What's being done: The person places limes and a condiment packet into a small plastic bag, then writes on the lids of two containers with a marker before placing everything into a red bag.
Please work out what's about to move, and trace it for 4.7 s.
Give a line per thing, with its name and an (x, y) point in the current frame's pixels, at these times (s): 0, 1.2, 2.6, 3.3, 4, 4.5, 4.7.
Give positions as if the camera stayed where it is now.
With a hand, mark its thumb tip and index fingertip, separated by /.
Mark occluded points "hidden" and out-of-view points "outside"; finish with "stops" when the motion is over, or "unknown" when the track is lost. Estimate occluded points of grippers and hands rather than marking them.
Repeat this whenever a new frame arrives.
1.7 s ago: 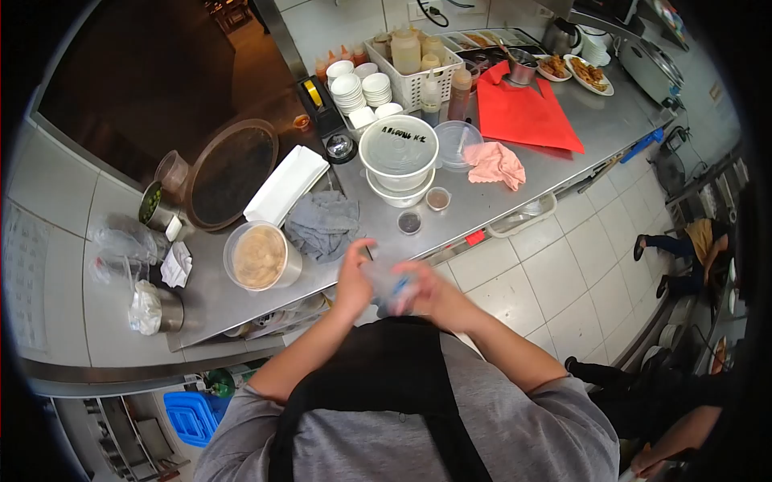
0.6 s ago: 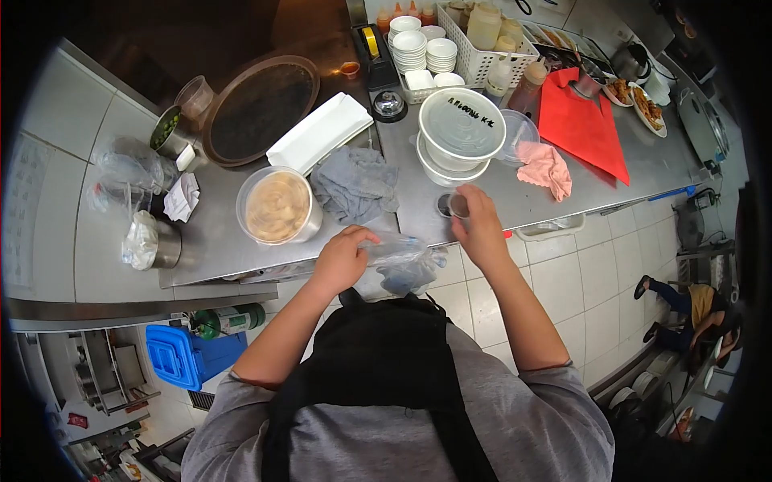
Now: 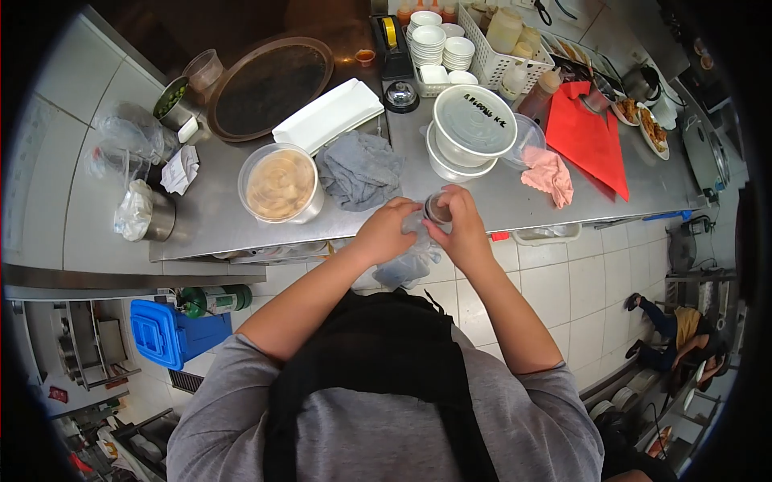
small clear plastic bag: (408, 255) (169, 163) (197, 186) stops
small cup of reddish-brown sauce: (442, 206) hidden (195, 181) (193, 179) (192, 181) stops
handful of small green limes: hidden hidden hidden (170, 110) (151, 96) (129, 132) (125, 150)
left hand: (411, 230)/(419, 204) (163, 172)/(166, 142) (192, 202)/(191, 181) stops
right hand: (429, 219)/(441, 199) (186, 175)/(172, 157) (158, 72)/(161, 70) (165, 111)/(166, 106) (145, 94)/(150, 93) (130, 130)/(128, 121) (128, 152)/(123, 140)

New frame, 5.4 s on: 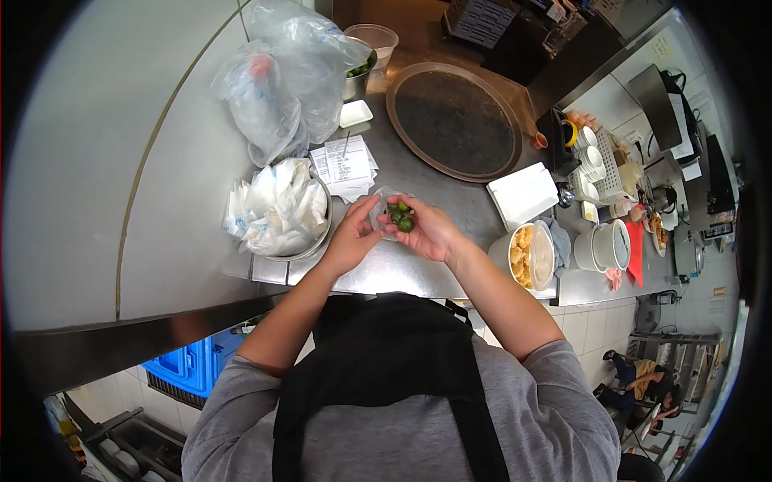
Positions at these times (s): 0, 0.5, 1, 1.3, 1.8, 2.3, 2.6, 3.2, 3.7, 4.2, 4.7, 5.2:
handful of small green limes: (401, 216) (393, 214) (389, 207) (393, 207) (389, 212) (390, 213) (392, 215) (389, 213) (374, 207) (381, 203) hidden hidden
single small green lime: hidden hidden (396, 185) (411, 170) (418, 170) (412, 186) (407, 198) hidden hidden hidden hidden hidden
left hand: (382, 229)/(380, 193) (378, 222)/(380, 188) (386, 224)/(382, 189) (383, 224)/(380, 187) (383, 220)/(384, 184) (376, 223)/(380, 199) (371, 224)/(378, 197) (378, 224)/(383, 189) (375, 224)/(371, 190) (381, 216)/(391, 183) (402, 329)/(407, 324) (440, 377)/(444, 366)
right hand: (404, 191)/(389, 199) (400, 211)/(394, 199) (412, 209)/(409, 191) (406, 203)/(404, 186) (418, 173)/(413, 160) (427, 176)/(421, 165) (408, 206)/(413, 188) (388, 225)/(388, 197) (389, 216)/(382, 193) (416, 228)/(398, 215) (449, 332)/(446, 331) (421, 273)/(428, 254)

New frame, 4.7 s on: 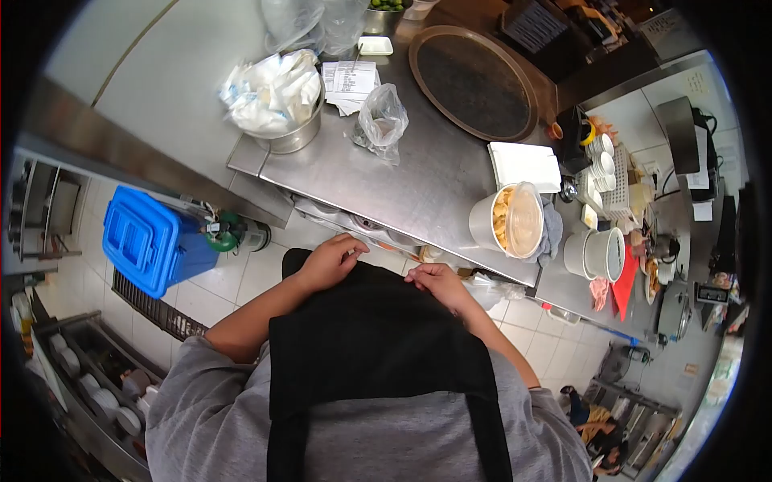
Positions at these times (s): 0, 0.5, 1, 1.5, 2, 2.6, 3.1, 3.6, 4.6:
small clear plastic bag: (382, 122) (382, 122) (382, 122) (382, 122) (382, 122) (382, 122) (382, 122) (361, 125) (367, 143)
small round tub with labelled lid: hidden hidden (375, 279) (320, 262) (366, 254) hidden hidden hidden hidden
yellowish condiment packet: hidden hidden hidden hidden hidden (460, 314) (469, 275) (373, 127) (360, 141)
left hand: (359, 252)/(366, 248) (387, 326)/(395, 315) (382, 271)/(383, 264) (318, 255)/(314, 248) (366, 243)/(364, 237) (424, 223)/(414, 224) (427, 223)/(432, 218) (351, 127)/(360, 89) (333, 166)/(336, 120)
right hand: (410, 275)/(407, 275) (400, 220)/(413, 204) (372, 294)/(388, 251) (411, 207)/(418, 202) (430, 228)/(435, 223) (466, 314)/(466, 315) (479, 272)/(484, 267) (387, 122)/(395, 115) (401, 141)/(389, 128)

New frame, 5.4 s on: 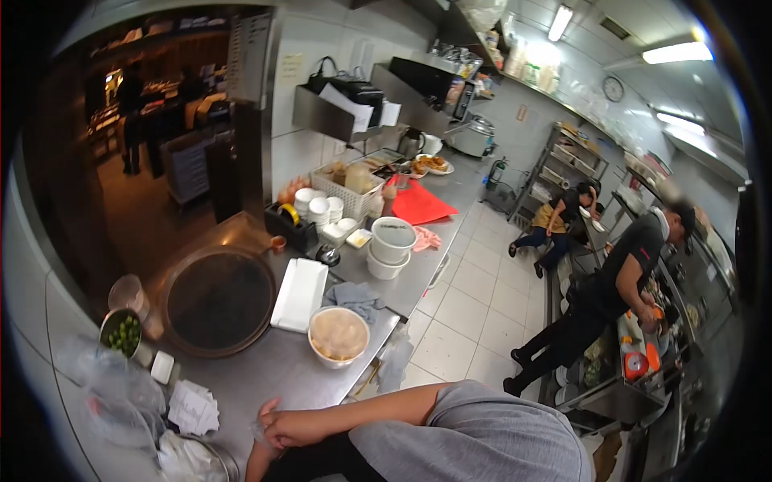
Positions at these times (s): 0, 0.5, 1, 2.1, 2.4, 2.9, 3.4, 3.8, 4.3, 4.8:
small clear plastic bag: (262, 431) (296, 400) (316, 406) (313, 406) (298, 419) (311, 405) (323, 391) (313, 407) (349, 393) (284, 385)
left hand: (295, 426)/(284, 409) (313, 411)/(309, 403) (325, 404)/(321, 395) (313, 405)/(313, 394) (330, 404)/(329, 395) (320, 404)/(321, 395) (329, 400)/(322, 389) (313, 404)/(313, 401) (346, 379)/(346, 375) (280, 391)/(275, 391)
right hand: (281, 441)/(281, 441) (311, 413)/(293, 404) (331, 400)/(327, 397) (345, 386)/(329, 371) (318, 425)/(313, 416) (347, 394)/(337, 382) (335, 389)/(332, 384) (334, 387)/(340, 387) (314, 359)/(301, 366) (296, 400)/(298, 397)

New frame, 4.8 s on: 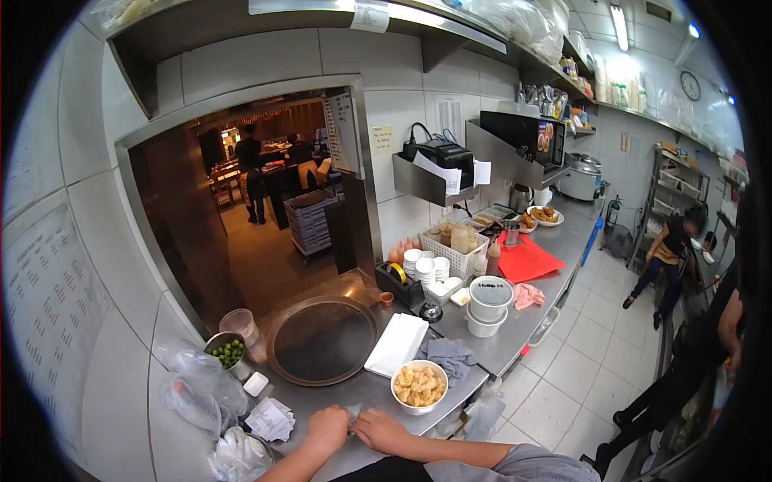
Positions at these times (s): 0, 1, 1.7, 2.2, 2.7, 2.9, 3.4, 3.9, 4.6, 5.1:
small clear plastic bag: (352, 416) (348, 446) (340, 449) (327, 444) (359, 423) (350, 423) hidden hidden hidden hidden
left hand: (345, 418)/(341, 417) (340, 438)/(341, 433) (333, 431)/(326, 430) (342, 437)/(334, 436) (363, 418)/(356, 410) (359, 419)/(349, 409) (503, 435)/(508, 425) (553, 307)/(563, 302) (537, 304)/(538, 299) (535, 303)/(537, 298)
right hand: (356, 428)/(360, 427) (358, 446)/(349, 435) (337, 428)/(331, 419) (336, 437)/(335, 428) (452, 462)/(449, 451) (515, 446)/(513, 440) (558, 436)/(557, 434) (591, 407)/(590, 409) (569, 406)/(567, 407) (571, 419)/(570, 419)

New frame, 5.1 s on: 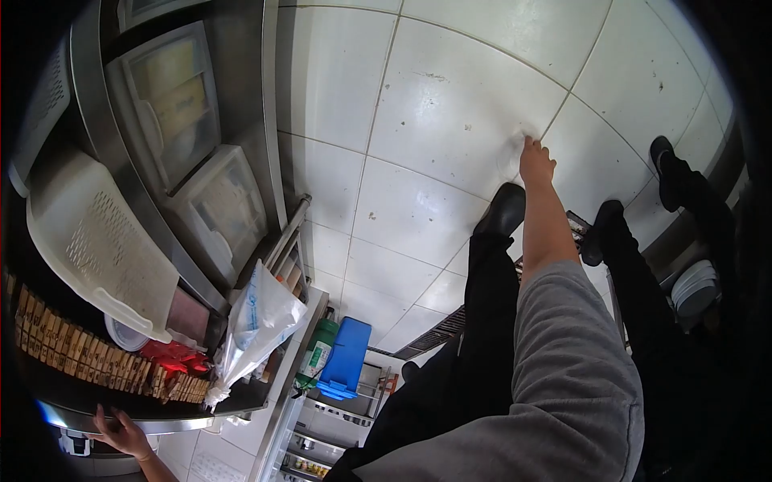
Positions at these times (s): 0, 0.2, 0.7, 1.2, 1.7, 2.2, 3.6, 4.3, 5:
clear round plastic lid: (528, 142) (533, 141) (543, 133) (519, 140) (526, 165) (292, 307) (214, 478) (191, 470) (209, 416)
left hand: (109, 407)/(95, 400) (110, 406)/(95, 399) (108, 405)/(93, 400) (109, 406)/(94, 399) (114, 403)/(99, 395) (111, 430)/(96, 431) outside/(205, 480) outside/(190, 481) (200, 425)/(194, 416)
right hand: (528, 150)/(529, 141) (535, 152)/(535, 137) (541, 133)/(539, 122) (516, 144)/(515, 135) (524, 177)/(522, 170) (285, 412)/(310, 409) outside outside/(192, 475) (195, 431)/(192, 427)

